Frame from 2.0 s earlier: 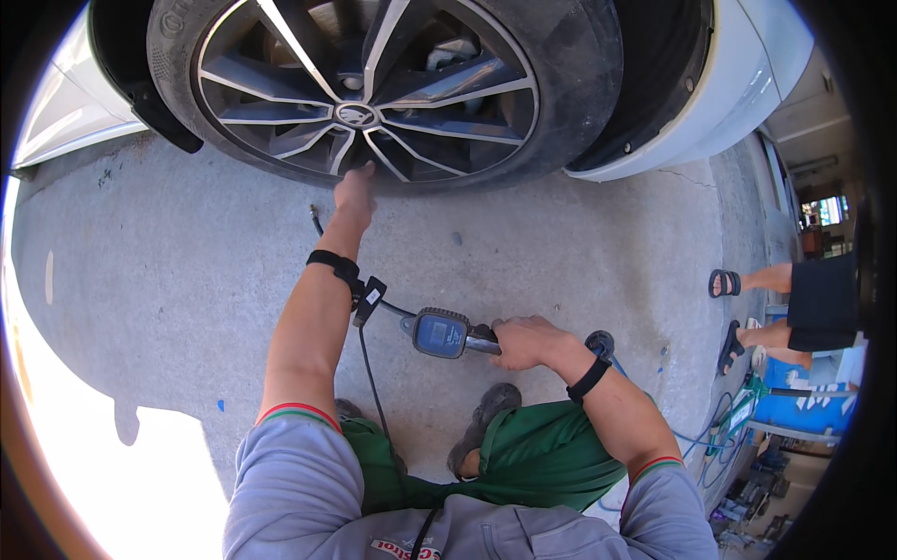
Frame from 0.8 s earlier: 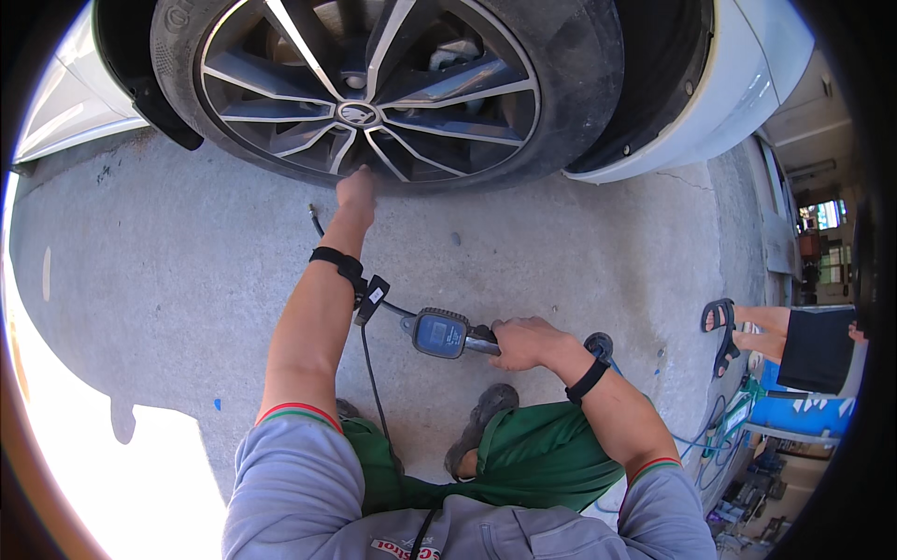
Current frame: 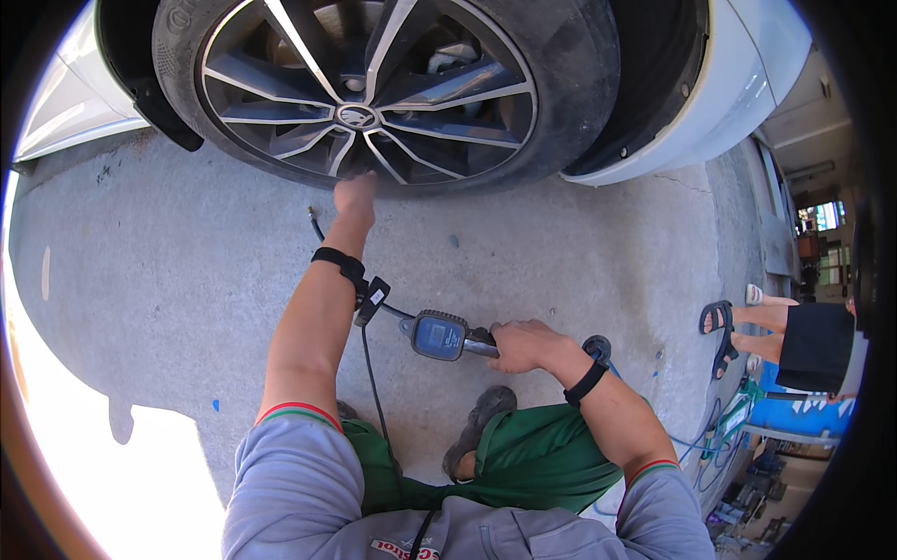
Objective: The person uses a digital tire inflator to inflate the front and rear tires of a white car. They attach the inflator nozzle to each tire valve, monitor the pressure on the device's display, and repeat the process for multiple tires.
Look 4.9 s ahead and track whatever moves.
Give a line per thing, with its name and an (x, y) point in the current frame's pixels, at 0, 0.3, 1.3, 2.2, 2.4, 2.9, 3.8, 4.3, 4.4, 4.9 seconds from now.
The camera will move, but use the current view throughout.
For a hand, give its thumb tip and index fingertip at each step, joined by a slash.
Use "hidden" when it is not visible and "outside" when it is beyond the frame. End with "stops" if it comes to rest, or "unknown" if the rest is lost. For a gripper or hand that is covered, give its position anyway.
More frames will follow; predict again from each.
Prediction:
digital tire inflator with hose: (440, 336) (440, 337) (397, 335) outside hidden hidden hidden hidden hidden hidden
right hand: (496, 363)/(501, 341) (496, 362)/(501, 341) (460, 359)/(466, 338) unknown

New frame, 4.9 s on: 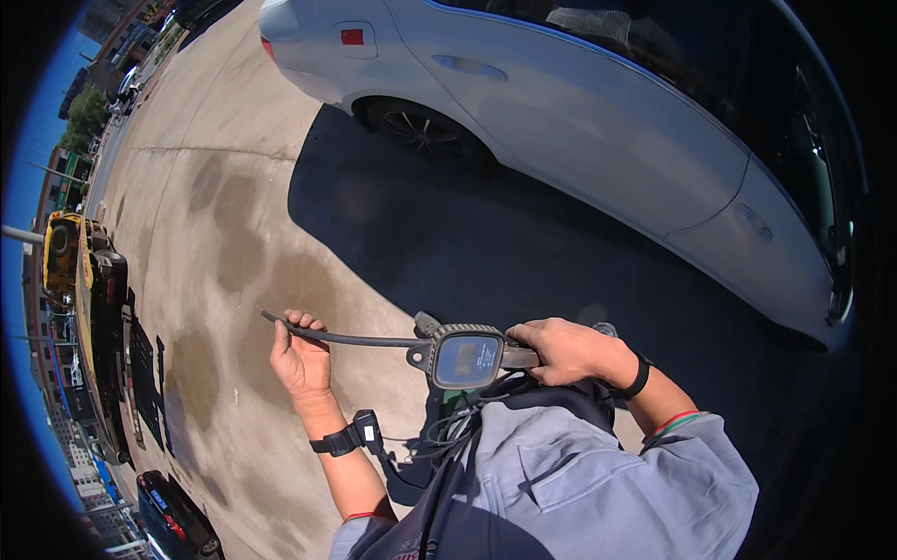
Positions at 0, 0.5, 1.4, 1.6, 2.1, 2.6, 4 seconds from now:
digital tire inflator with hose: (467, 358) (402, 264) (403, 238) (406, 237) (429, 218) stops
left hand: (275, 320)/(286, 314) (222, 222)/(236, 213) (392, 190)/(393, 188) (423, 192)/(421, 192) (443, 161)/(442, 169) (436, 161)/(444, 170) (444, 162)/(446, 171)
right hand: (537, 367)/(515, 341) (452, 286)/(445, 269) (433, 247)/(434, 240) (438, 242)/(440, 239) (457, 221)/(459, 220) (461, 222)/(463, 221) (463, 221)/(466, 220)

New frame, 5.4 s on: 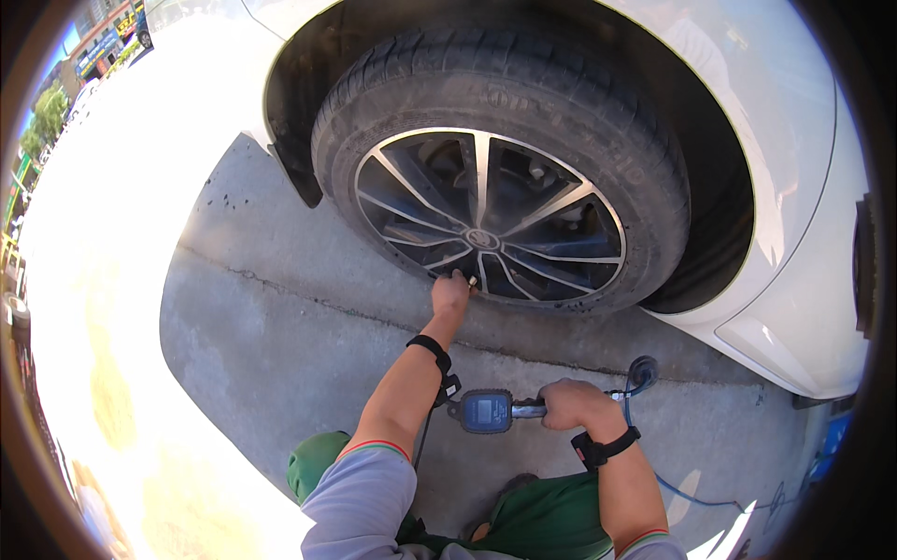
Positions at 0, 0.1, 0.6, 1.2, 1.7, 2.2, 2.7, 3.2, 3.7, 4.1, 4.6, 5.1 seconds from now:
digital tire inflator with hose: (486, 412) (487, 412) (489, 414) (491, 416) (487, 415) (485, 417) (485, 412) (489, 415) (489, 418) (495, 420) (494, 418) (465, 422)
left hand: (457, 268)/(467, 285) (459, 271)/(465, 288) (454, 267)/(464, 288) (456, 269)/(467, 288) (460, 268)/(466, 283) (455, 280)/(461, 287) (441, 281)/(443, 290) (438, 278)/(437, 298) (444, 276)/(446, 297) (446, 272)/(452, 292) stops

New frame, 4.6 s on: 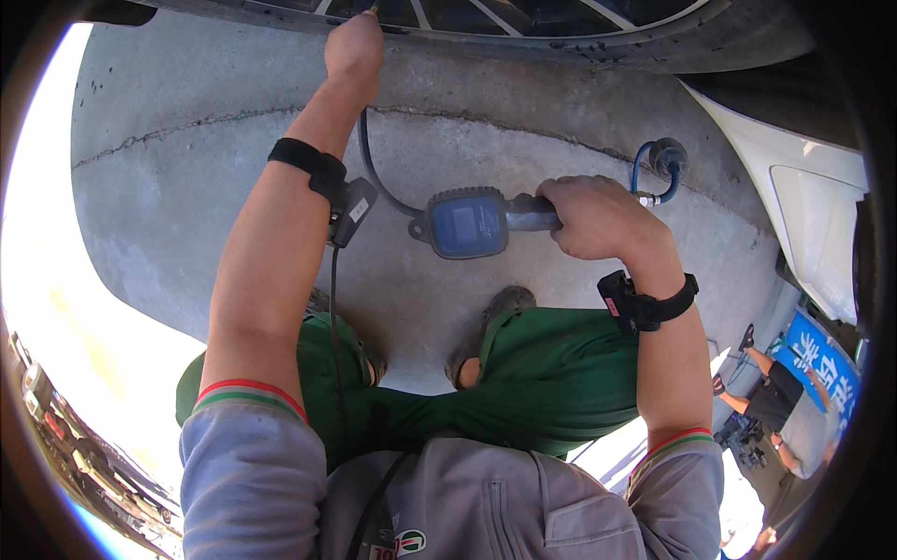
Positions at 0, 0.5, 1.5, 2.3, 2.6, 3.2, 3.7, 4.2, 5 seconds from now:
digital tire inflator with hose: (467, 224) (425, 236) (423, 234) (424, 236) (428, 237) (431, 235) (427, 238) (420, 238) (441, 234)
right hand: (572, 226)/(554, 206) (536, 243)/(534, 237) (534, 246)/(532, 238) (538, 246)/(533, 240) (536, 245)/(535, 237) (536, 245)/(537, 237) (530, 244)/(532, 237) (533, 247)/(530, 241) (529, 240)/(533, 232)

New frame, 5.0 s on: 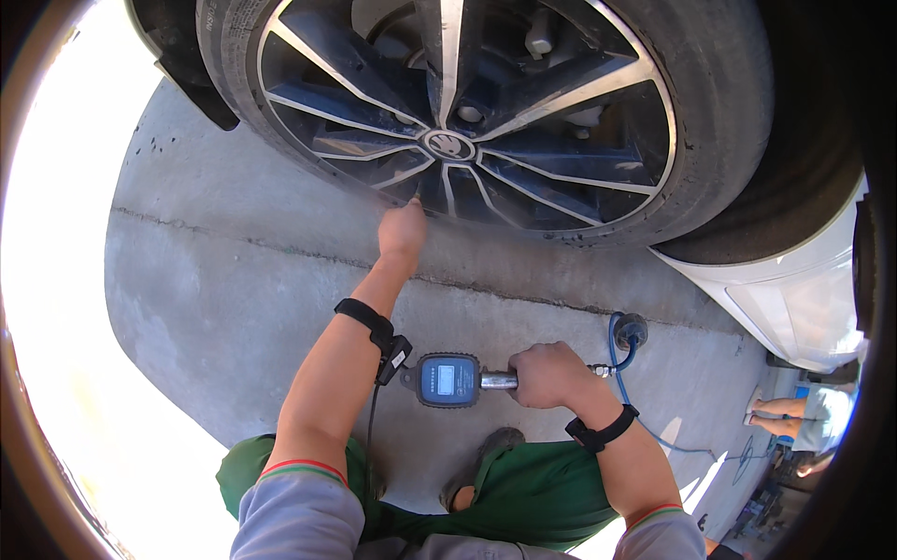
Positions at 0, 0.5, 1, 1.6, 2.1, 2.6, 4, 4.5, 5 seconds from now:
left hand: (411, 199)/(412, 218) (423, 201)/(419, 221) (421, 199)/(425, 223) (422, 200)/(424, 223) (420, 198)/(423, 221) (420, 199)/(424, 222) (419, 193)/(415, 206) (413, 193)/(410, 210) (377, 231)/(367, 223)
right hand: (519, 387)/(523, 380) (516, 384)/(519, 377) (515, 384)/(518, 376) (514, 383)/(518, 378) (520, 384)/(522, 378) (521, 383)/(523, 378) (536, 387)/(530, 373) (535, 388)/(532, 375) (532, 402)/(532, 391)

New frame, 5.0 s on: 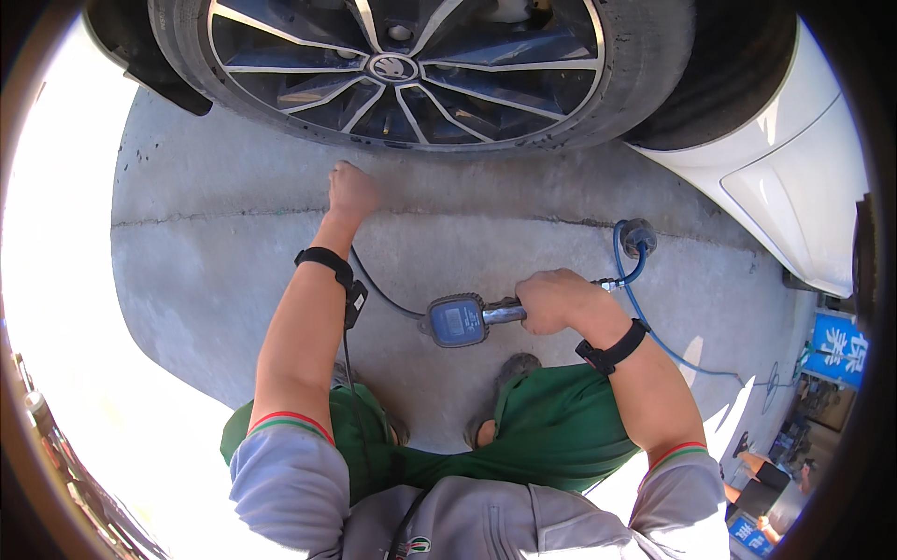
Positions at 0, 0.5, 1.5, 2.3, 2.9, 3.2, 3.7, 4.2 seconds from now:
left hand: (360, 177)/(350, 172) (379, 131)/(384, 138) (368, 133)/(370, 134) (376, 131)/(375, 135) (380, 130)/(381, 139) (381, 128)/(382, 141) (369, 124)/(374, 141) (350, 126)/(351, 120)
right hand: (536, 320)/(536, 310) (544, 325)/(543, 318) (541, 324)/(540, 317) (538, 324)/(537, 317) (536, 322)/(535, 315) (535, 322)/(532, 316) (527, 321)/(526, 317) (501, 315)/(497, 303)

